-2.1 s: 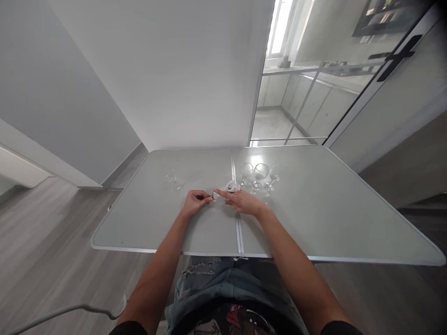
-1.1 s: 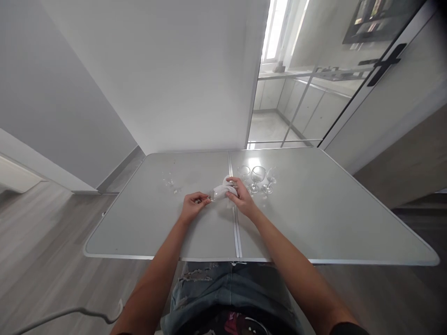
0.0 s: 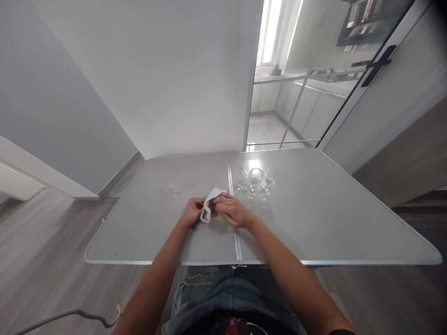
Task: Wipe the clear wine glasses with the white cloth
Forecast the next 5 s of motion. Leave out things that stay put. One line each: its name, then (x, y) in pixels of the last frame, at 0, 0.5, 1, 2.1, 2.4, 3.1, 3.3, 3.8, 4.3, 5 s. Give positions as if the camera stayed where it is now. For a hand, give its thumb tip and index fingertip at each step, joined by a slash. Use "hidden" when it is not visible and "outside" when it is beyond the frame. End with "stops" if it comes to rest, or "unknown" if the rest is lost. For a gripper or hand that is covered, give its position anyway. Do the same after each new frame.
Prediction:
white cloth: (210, 202) (213, 197) (213, 188) (218, 195) (217, 196) (218, 203) (220, 208) (221, 208) (215, 201) (215, 210)
clear wine glass: (210, 204) (211, 196) (209, 198) (212, 198) (214, 198) (214, 204) (215, 205) (215, 203) (212, 195) (206, 193)
left hand: (212, 210)/(208, 211) (205, 200)/(203, 204) (207, 201)/(204, 205) (207, 199)/(205, 203) (210, 202)/(207, 206) (213, 208)/(211, 210) (213, 206)/(211, 209) (211, 202)/(209, 204) (211, 203)/(210, 207) (202, 196)/(204, 190)
right hand: (221, 215)/(216, 217) (222, 194)/(220, 195) (211, 210)/(205, 207) (216, 197)/(217, 184) (213, 201)/(216, 185) (216, 201)/(215, 198) (218, 194)/(219, 200) (216, 196)/(219, 198) (213, 196)/(211, 197) (212, 199)/(212, 204)

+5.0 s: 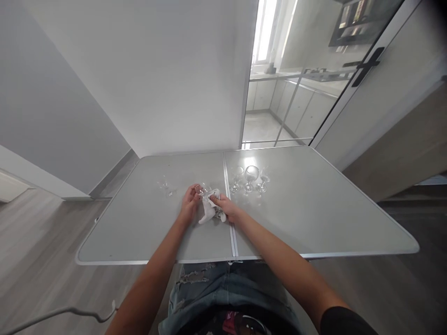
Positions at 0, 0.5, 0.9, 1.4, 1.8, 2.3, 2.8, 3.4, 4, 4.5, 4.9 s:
white cloth: (212, 207) (209, 200) (209, 203) (208, 208) (210, 209) (209, 199) (218, 203) (216, 202) (220, 196) (218, 199) (218, 207)
left hand: (198, 195)/(200, 189) (198, 196)/(195, 184) (193, 194)/(192, 183) (190, 198)/(191, 184) (198, 199)/(199, 185) (199, 197)/(198, 186) (205, 187)/(209, 180) (205, 187)/(207, 180) (208, 189)/(208, 180) (206, 189)/(207, 180) (203, 188)/(207, 182)
right hand: (209, 197)/(209, 202) (209, 204)/(209, 201) (207, 204)/(207, 203) (210, 197)/(204, 204) (206, 206)/(206, 205) (209, 203)/(208, 203) (214, 195)/(215, 198) (213, 196)/(213, 198) (216, 198)/(216, 194) (214, 199)/(214, 196) (214, 198)/(214, 202)

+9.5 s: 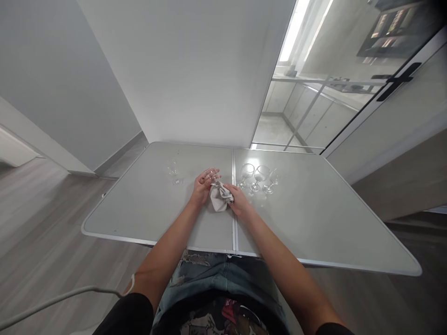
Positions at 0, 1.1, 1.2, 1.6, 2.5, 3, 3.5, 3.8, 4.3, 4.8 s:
white cloth: (221, 196) (229, 185) (227, 185) (221, 189) (221, 189) (223, 181) (210, 213) (229, 252) stops
clear wine glass: (212, 178) (209, 180) (206, 179) (203, 180) (201, 178) (203, 177) (220, 177) (243, 181) (249, 180) (249, 184)
left hand: (211, 181)/(214, 171) (221, 180)/(219, 179) (219, 179)/(217, 177) (217, 178)/(214, 176) (216, 178)/(214, 176) (219, 180)/(218, 178) (229, 182)/(227, 181) (248, 191)/(247, 188) (254, 192)/(253, 189) (247, 192)/(245, 189)
right hand: (224, 186)/(222, 189) (230, 182)/(228, 181) (229, 183)/(226, 179) (226, 186)/(222, 180) (226, 186)/(221, 179) (223, 188)/(225, 174) (211, 210)/(213, 212) (228, 246)/(222, 246) (230, 247)/(224, 251) (231, 248)/(223, 250)

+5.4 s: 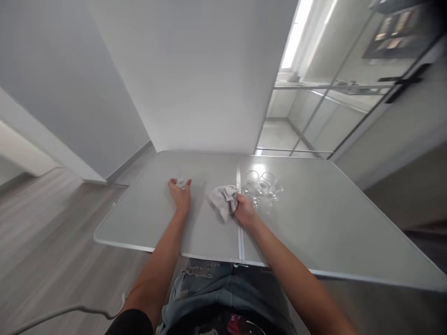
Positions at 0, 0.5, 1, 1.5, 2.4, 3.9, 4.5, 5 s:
white cloth: (224, 200) (229, 194) (229, 187) (233, 191) (232, 197) (238, 200) (233, 211) (232, 209)
clear wine glass: (181, 182) (207, 187) (218, 191) (221, 194) (222, 198) (228, 202) stops
left hand: (188, 181)/(175, 178) (214, 192)/(207, 180) (220, 198)/(217, 186) (223, 201)/(219, 189) (224, 206)/(223, 192) (223, 208)/(225, 196) (225, 215)/(228, 200) (226, 212)/(227, 197)
right hand: (232, 196)/(231, 197) (239, 188)/(234, 188) (227, 197)/(228, 185) (234, 193)/(233, 190) (234, 202)/(236, 201) (242, 199)/(240, 197) (241, 222)/(237, 224) (240, 219)/(238, 220)

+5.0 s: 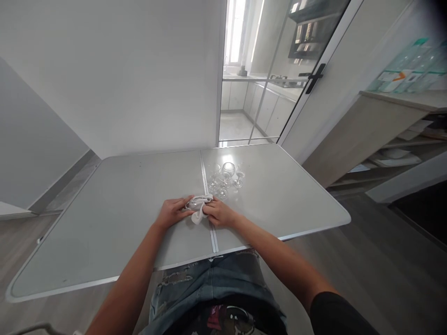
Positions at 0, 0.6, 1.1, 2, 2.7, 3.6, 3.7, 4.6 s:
left hand: (193, 212)/(193, 197) (194, 211)/(194, 197) (193, 211)/(193, 197) (194, 220)/(197, 206) (191, 214)/(193, 203) (193, 209)/(195, 198) stops
right hand: (209, 216)/(207, 217) (209, 214)/(209, 216) (209, 214)/(209, 215) (211, 223)/(208, 228) (205, 220)/(203, 221) (208, 214)/(207, 217) (207, 213)/(207, 215) (206, 203)/(204, 200)

